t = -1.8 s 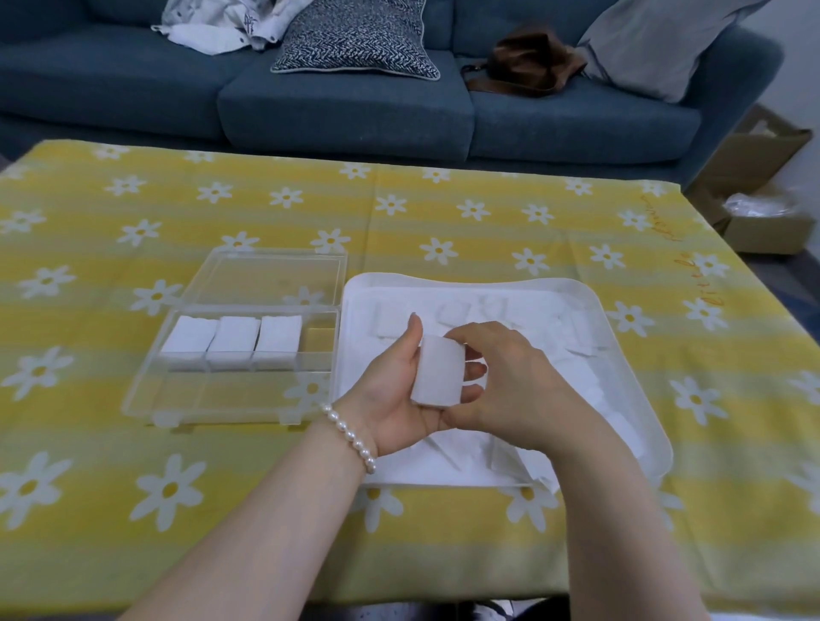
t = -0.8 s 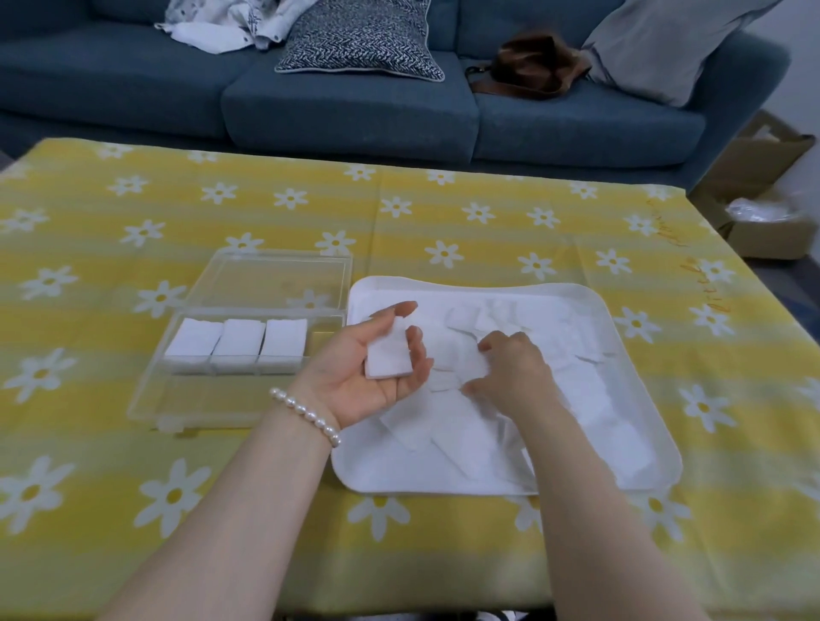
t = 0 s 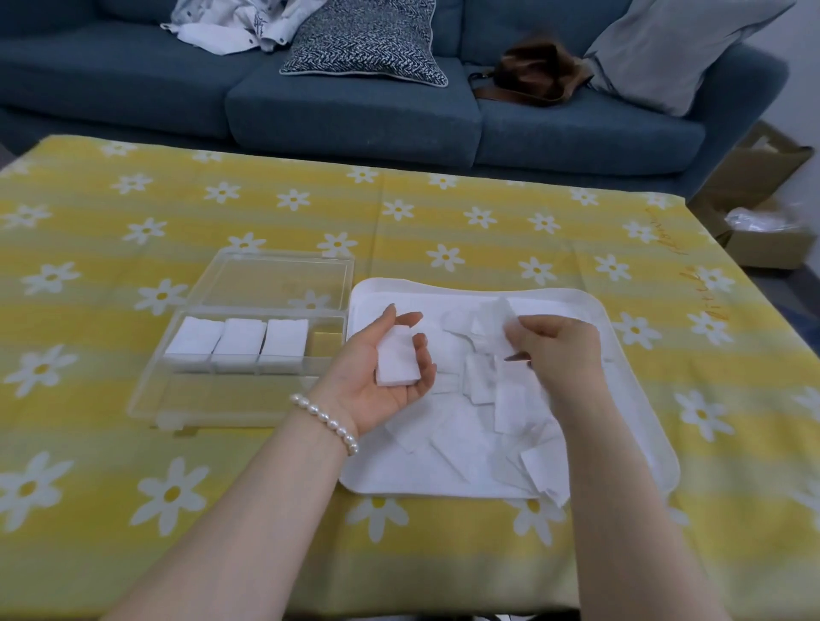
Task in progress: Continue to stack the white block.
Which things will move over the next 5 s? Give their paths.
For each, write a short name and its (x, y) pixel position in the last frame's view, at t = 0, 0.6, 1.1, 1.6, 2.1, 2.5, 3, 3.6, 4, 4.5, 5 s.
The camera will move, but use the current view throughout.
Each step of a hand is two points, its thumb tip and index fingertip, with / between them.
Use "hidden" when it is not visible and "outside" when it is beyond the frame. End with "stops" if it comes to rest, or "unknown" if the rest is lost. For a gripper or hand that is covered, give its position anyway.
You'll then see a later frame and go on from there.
stack of white cotton pads: (397, 357) (407, 350) (371, 338) (373, 340) (407, 357) (434, 360) (430, 361) (441, 384) stops
white cotton pad: (496, 327) (407, 346) hidden hidden hidden hidden hidden hidden hidden hidden hidden
white cotton pad: hidden hidden hidden hidden (491, 343) (444, 350) (434, 356) hidden hidden hidden hidden
left hand: (403, 304)/(425, 318) (364, 292)/(426, 305) (342, 279)/(381, 293) (351, 285)/(383, 304) (395, 298)/(426, 321) (407, 298)/(462, 324) (410, 300)/(449, 322) (434, 310)/(492, 340) (423, 300)/(497, 339) (424, 312)/(490, 347) (402, 302)/(476, 351)
right hand: (506, 328)/(501, 331) (415, 341)/(437, 357) (479, 317)/(488, 324) (478, 322)/(475, 317) (491, 322)/(499, 342) (448, 329)/(472, 353) (451, 336)/(460, 383) (418, 427)/(421, 309) (416, 417)/(422, 331) (421, 416)/(417, 324) (460, 370)/(469, 332)

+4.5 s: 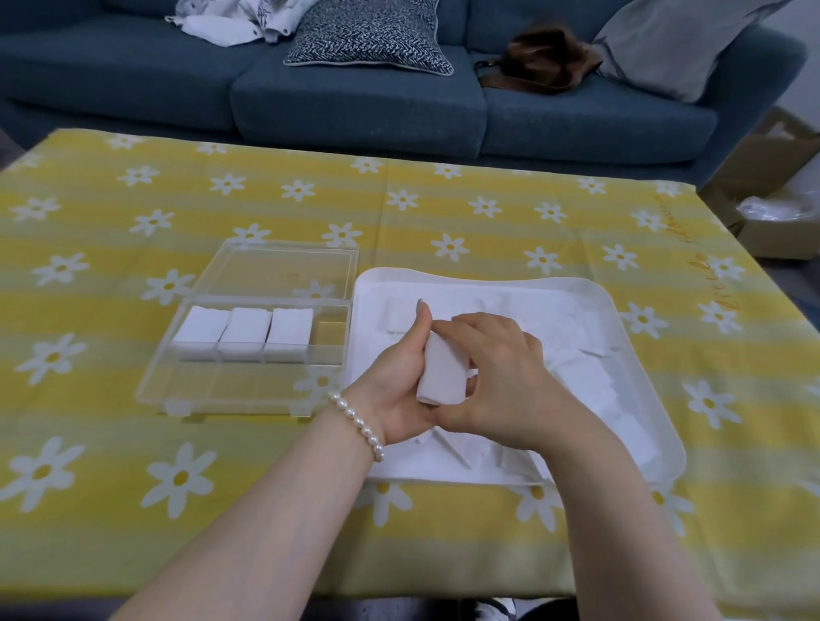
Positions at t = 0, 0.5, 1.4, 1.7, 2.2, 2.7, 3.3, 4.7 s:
stack of white cotton pads: (443, 370) (442, 370) (446, 375) (446, 373) (444, 377) (362, 337) (362, 342) (417, 343)
left hand: (428, 299)/(494, 334) (405, 289)/(480, 337) (429, 303)/(500, 338) (429, 302)/(504, 336) (433, 299)/(492, 345) (330, 286)/(378, 300) (332, 285)/(374, 309) (381, 271)/(442, 297)
right hand: (424, 402)/(421, 311) (463, 355)/(472, 318) (415, 414)/(422, 326) (423, 404)/(424, 333) (436, 409)/(435, 328) (489, 401)/(494, 397) (448, 358)/(447, 306) (441, 363)/(446, 273)

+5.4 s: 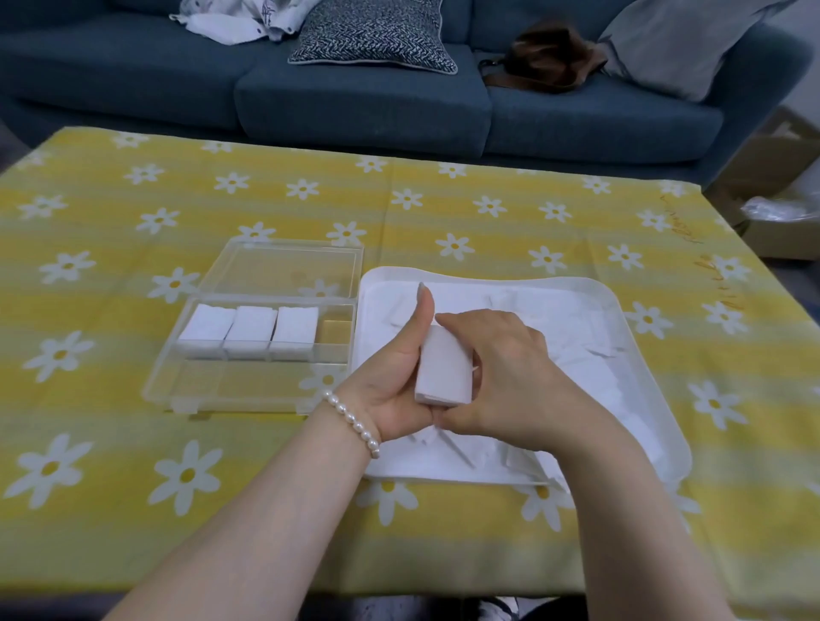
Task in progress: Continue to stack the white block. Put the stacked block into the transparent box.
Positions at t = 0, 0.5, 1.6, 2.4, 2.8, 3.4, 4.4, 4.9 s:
stack of white cotton pads: (445, 368) (441, 373) (447, 373) (397, 341) (406, 348) (429, 357) (431, 342) (387, 327)
white cotton pad: hidden hidden hidden hidden hidden (462, 322) (430, 335) hidden
left hand: (436, 288)/(500, 333) (434, 288)/(500, 337) (414, 283)/(504, 339) (414, 309)/(427, 311) (425, 315)/(430, 313) (437, 329)/(450, 322) (440, 337)/(455, 323) (385, 336)/(361, 305)
right hand: (428, 411)/(426, 309) (421, 410)/(421, 317) (429, 415)/(432, 321) (466, 430)/(483, 402) (489, 425)/(503, 401) (479, 336)/(493, 329) (451, 348)/(458, 336) (379, 313)/(393, 290)

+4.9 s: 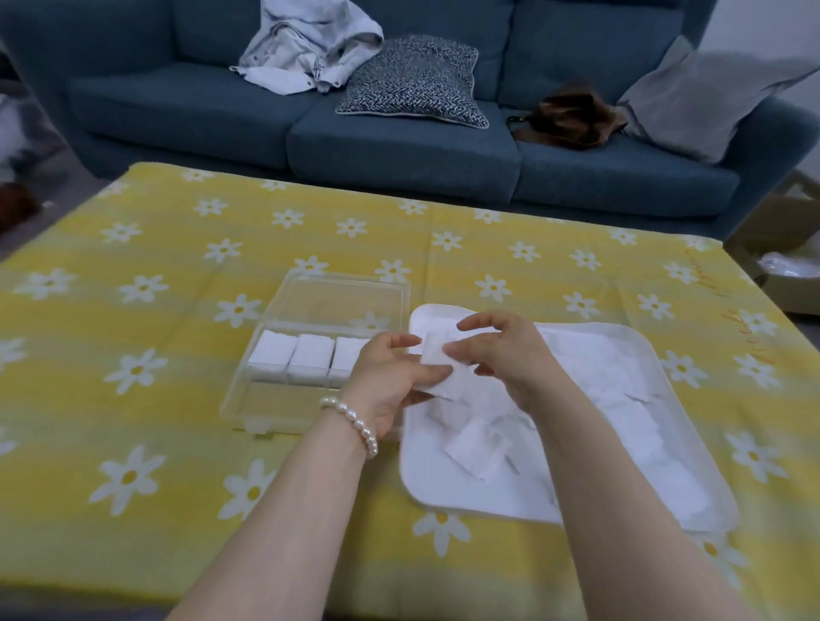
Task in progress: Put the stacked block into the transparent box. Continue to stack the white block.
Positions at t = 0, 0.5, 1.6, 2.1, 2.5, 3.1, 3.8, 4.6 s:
stack of white cotton pads: (445, 362) (388, 347) (387, 360) (386, 356) (388, 356) (387, 364) stops
left hand: (448, 371)/(423, 341) (341, 349)/(353, 335) (361, 359)/(372, 350) (356, 364)/(363, 387) (345, 361)/(363, 372) (451, 420)/(453, 427) (445, 446)/(448, 446) (488, 389)/(503, 394)
right hand: (443, 349)/(456, 329) (385, 334)/(396, 322) (400, 353)/(408, 330) (358, 393)/(375, 346) (340, 402)/(366, 353) (506, 444)/(523, 434) (554, 426)/(542, 404) (529, 448)/(526, 441)

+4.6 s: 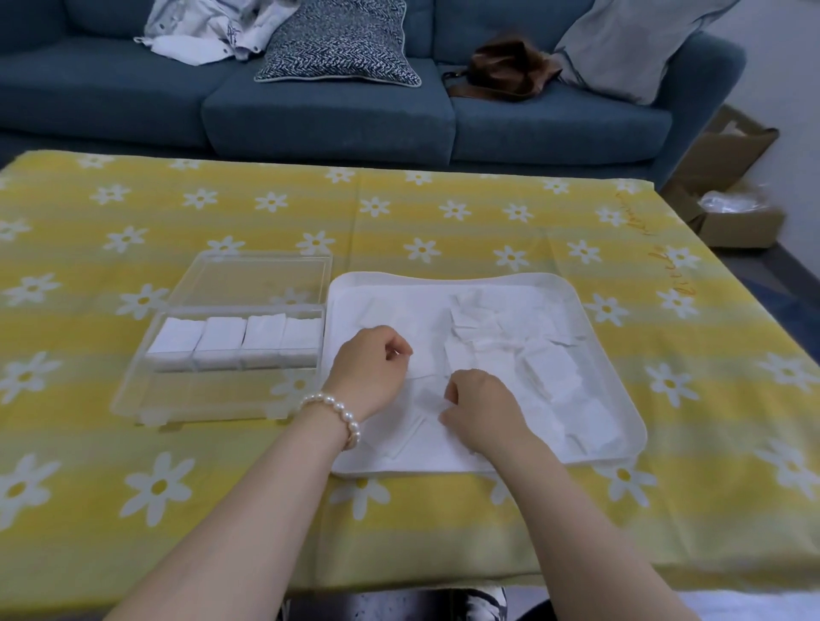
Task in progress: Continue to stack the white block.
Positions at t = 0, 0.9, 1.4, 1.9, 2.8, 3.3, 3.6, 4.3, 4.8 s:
stack of white cotton pads: hidden (393, 334) (395, 359) (416, 357) (383, 353) (389, 356) (396, 361) (388, 360) (396, 347)
white cotton pad: hidden hidden hidden hidden hidden (491, 372) (489, 370) (451, 350) (434, 349)
left hand: (401, 350)/(413, 353) (414, 344)/(412, 301) (408, 332)/(411, 321) (398, 285)/(428, 315) (380, 304)/(403, 316) (390, 312)/(407, 321) (398, 319)/(413, 328) (392, 318)/(405, 326) (383, 275)/(433, 296)
right hand: (451, 403)/(447, 397) (520, 357)/(515, 345) (479, 357)/(476, 350) (453, 326)/(463, 331) (456, 355)/(461, 341) (488, 396)/(505, 368) (495, 390)/(504, 375) (464, 349)/(472, 339) (442, 360)/(455, 336)

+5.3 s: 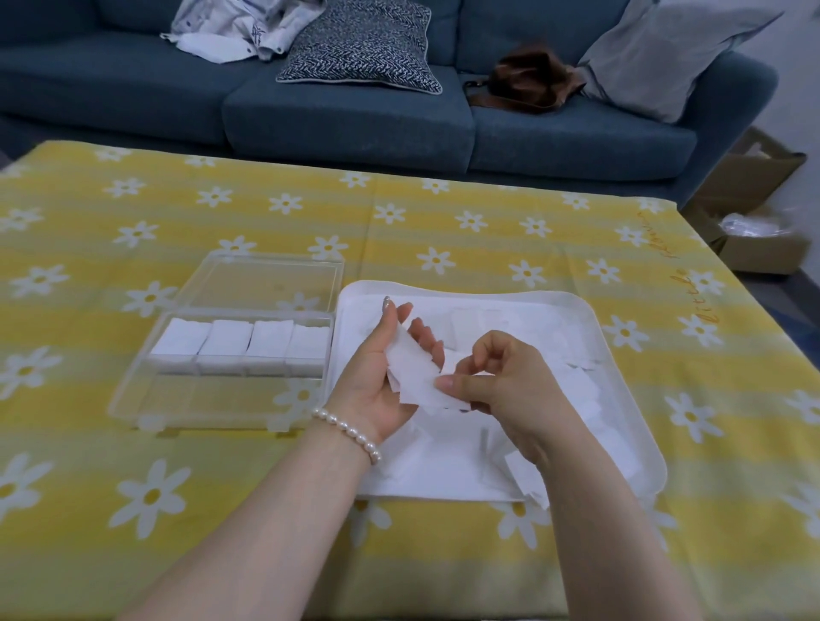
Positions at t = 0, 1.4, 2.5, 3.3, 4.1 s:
stack of white cotton pads: (407, 362) (434, 382) (439, 400) (445, 391) (468, 368)
left hand: (396, 296)/(415, 307) (402, 288)/(494, 345) (457, 320)/(502, 357) (418, 300)/(501, 354) (423, 296)/(517, 380)
right hand: (435, 387)/(476, 367) (409, 440)/(427, 300) (404, 434)/(425, 330) (450, 373)/(451, 379) (498, 355)/(450, 311)

